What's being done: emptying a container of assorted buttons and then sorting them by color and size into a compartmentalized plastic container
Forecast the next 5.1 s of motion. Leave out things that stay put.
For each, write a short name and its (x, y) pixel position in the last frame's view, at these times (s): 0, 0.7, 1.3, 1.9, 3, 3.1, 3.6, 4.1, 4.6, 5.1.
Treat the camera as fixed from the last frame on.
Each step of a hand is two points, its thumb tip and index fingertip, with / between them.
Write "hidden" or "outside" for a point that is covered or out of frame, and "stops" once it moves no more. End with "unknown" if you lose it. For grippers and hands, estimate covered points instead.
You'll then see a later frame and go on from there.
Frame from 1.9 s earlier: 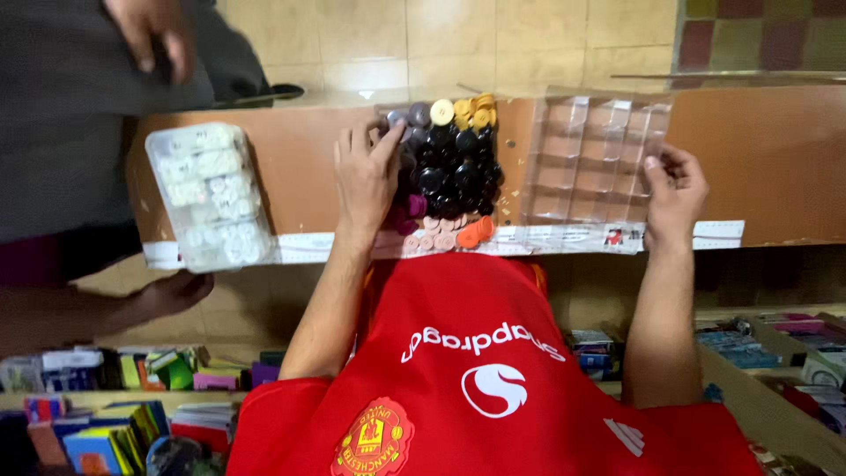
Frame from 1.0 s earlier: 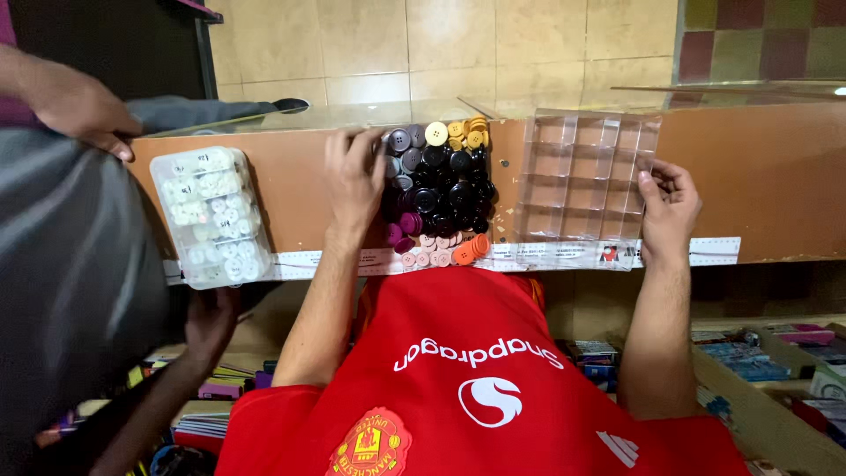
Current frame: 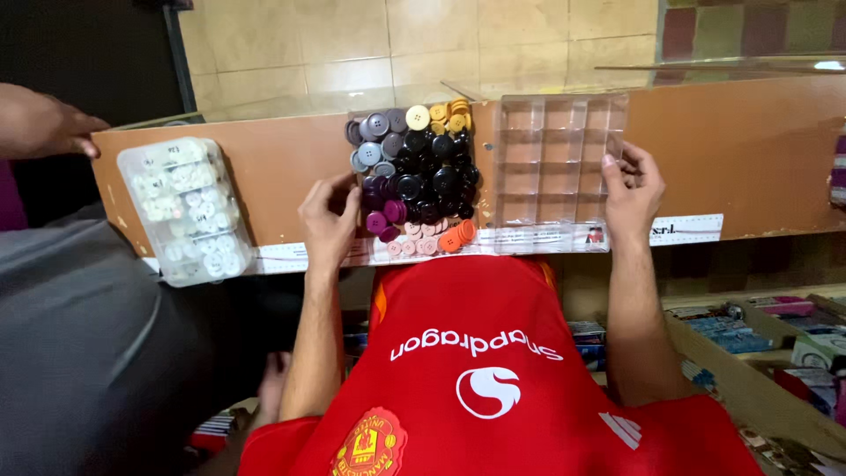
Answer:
clear compartment tray: (559, 172) (557, 174) (537, 174) (531, 172) stops
left hand: (359, 190)/(355, 173) (360, 185)/(356, 175) (359, 183)/(355, 175) (364, 188)/(359, 178) (351, 196)/(352, 188) stops
right hand: (604, 161)/(620, 145) (614, 160)/(622, 147) (593, 158)/(609, 139) (565, 161)/(603, 132) (575, 165)/(595, 142) stops

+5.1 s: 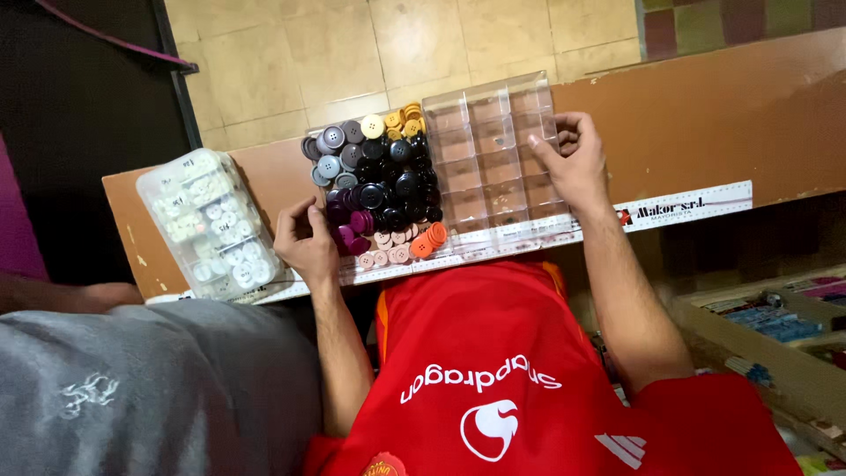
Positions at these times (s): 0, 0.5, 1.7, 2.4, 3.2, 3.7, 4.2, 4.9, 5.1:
handful of black buttons: hidden hidden hidden hidden (324, 238) (335, 231) (351, 223) (343, 223) (344, 222)
left hand: (311, 207)/(311, 198) (308, 201)/(309, 192) (435, 214)/(371, 137) (342, 239)/(331, 224) (274, 217)/(307, 177) (287, 209)/(321, 171) (319, 197)/(339, 175) (313, 200)/(329, 180) (315, 201)/(331, 182)
right hand: (531, 142)/(556, 121) (535, 140)/(554, 120) (485, 167)/(515, 100) (403, 203)/(400, 187) (409, 205)/(402, 187) (391, 177)/(390, 172) (401, 137)/(405, 125) (402, 175)/(408, 134) (399, 177)/(397, 139)

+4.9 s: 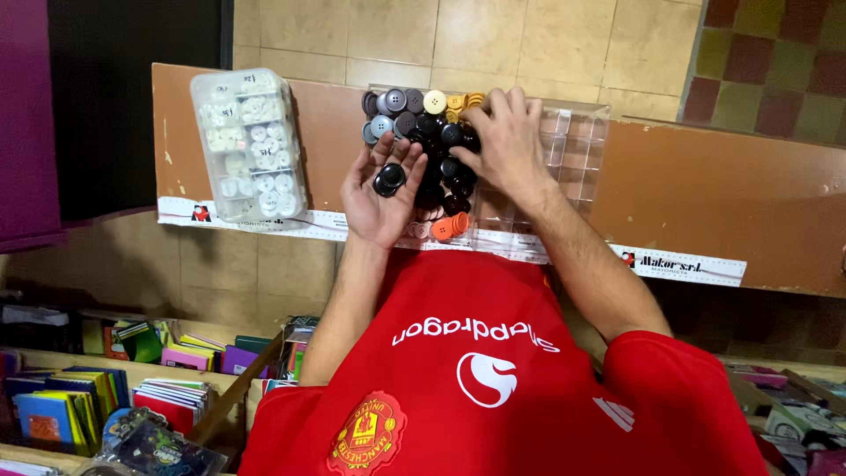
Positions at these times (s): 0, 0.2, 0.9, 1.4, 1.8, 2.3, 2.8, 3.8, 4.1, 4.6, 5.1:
handful of black buttons: (389, 180) (389, 180) (397, 176) (409, 180) (404, 180) (396, 180) (416, 172) (410, 173) (411, 175) (370, 177) (377, 175)
left hand: (368, 150)/(390, 136) (369, 151)/(390, 138) (376, 150)/(401, 134) (384, 148)/(413, 134) (384, 148)/(406, 138) (374, 151)/(398, 137) (395, 145)/(420, 132) (394, 150)/(411, 138) (398, 148)/(416, 138) (357, 155)/(368, 146) (363, 150)/(377, 140)
right hand: (451, 153)/(470, 117) (447, 154)/(458, 118) (460, 155)/(466, 126) (419, 193)/(422, 151) (464, 143)/(470, 114) (444, 163)/(446, 146) (419, 178)/(424, 144) (424, 167)/(431, 142) (400, 198)/(409, 175) (427, 142)/(417, 114) (432, 151)/(432, 132)

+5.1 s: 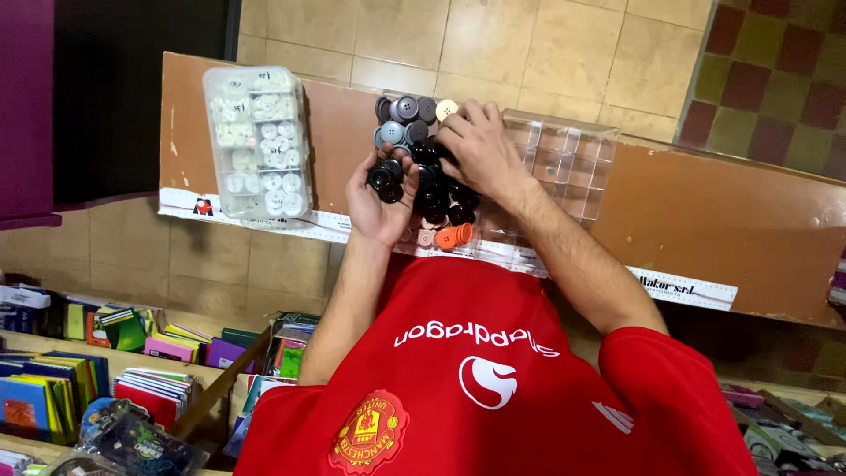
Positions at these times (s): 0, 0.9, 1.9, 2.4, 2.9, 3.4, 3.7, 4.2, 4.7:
handful of black buttons: (387, 180) (426, 186) (427, 183) (420, 189) stops
left hand: (374, 154)/(390, 146) (411, 153)/(432, 147) (408, 151)/(433, 145) (407, 159)/(426, 156) stops
right hand: (443, 159)/(445, 141) (446, 155)/(444, 141) (426, 197)/(433, 159) (476, 171)/(494, 136) (473, 164)/(481, 138) (481, 170)/(485, 150) (474, 166)/(478, 151) (448, 169)/(455, 147) (482, 172)/(495, 142)

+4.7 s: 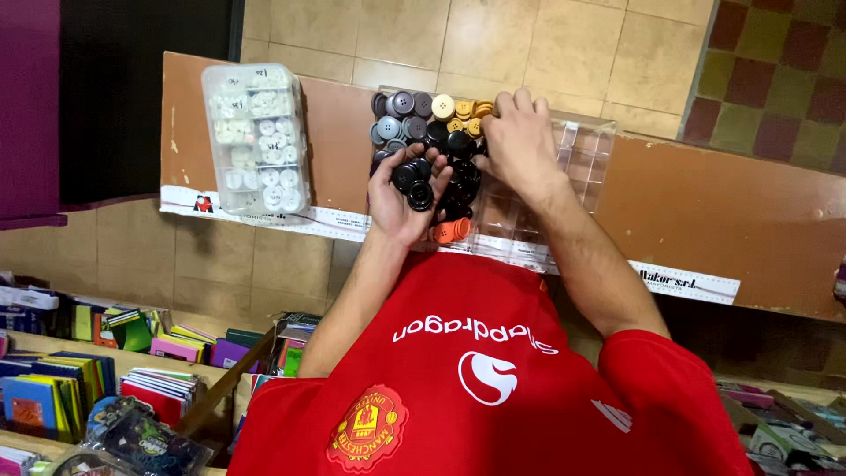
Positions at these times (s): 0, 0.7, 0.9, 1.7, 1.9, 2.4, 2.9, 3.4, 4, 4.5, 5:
dark blue glossy button: hidden hidden hidden hidden hidden hidden hidden hidden (462, 168) (459, 193) (453, 174)
right hand: (479, 166)/(491, 135) (438, 171)/(442, 165) (442, 150)/(443, 132) (459, 157)/(470, 152) (424, 180)/(431, 165) (477, 174)/(481, 154) (458, 147)/(467, 143) (435, 156)/(433, 156) (458, 164)/(466, 152) (465, 188)/(472, 196) (462, 174)/(462, 178)

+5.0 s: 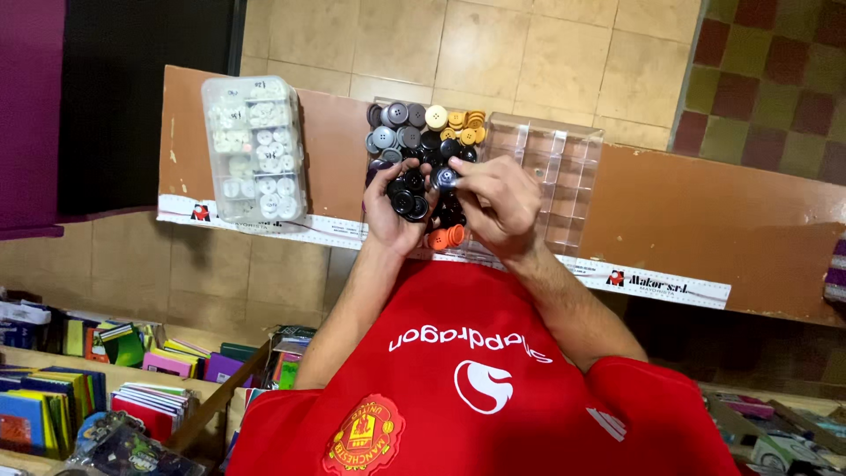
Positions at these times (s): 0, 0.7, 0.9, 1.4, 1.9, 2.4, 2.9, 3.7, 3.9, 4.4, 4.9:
handful of black buttons: (408, 193) (410, 195) (421, 197) (433, 198) (442, 200) (443, 200) stops
dark blue glossy button: (446, 177) (433, 172) (424, 177) (438, 174) (458, 172) (449, 172) (452, 172) (451, 165) (448, 164) (444, 160) (451, 157)
large black button: hidden hidden (374, 159) (352, 166) stops
left hand: (396, 167)/(414, 163) (397, 161)/(412, 158) (410, 158)/(424, 157) (426, 162)/(441, 162) (442, 164)/(459, 172) (440, 164)/(460, 160) (441, 169)/(460, 162) (443, 164)/(459, 157) (439, 163)/(454, 157) (435, 160)/(452, 148) (445, 163)/(459, 150)
right hand: (454, 177)/(454, 181) (441, 176)/(438, 171) (431, 177)/(430, 177) (446, 179)/(446, 181) (461, 177)/(465, 184) (450, 181)/(451, 178) (454, 182)/(454, 180) (457, 172)/(453, 173) (455, 170)/(453, 171) (445, 170)/(451, 161) (454, 165)/(455, 165)

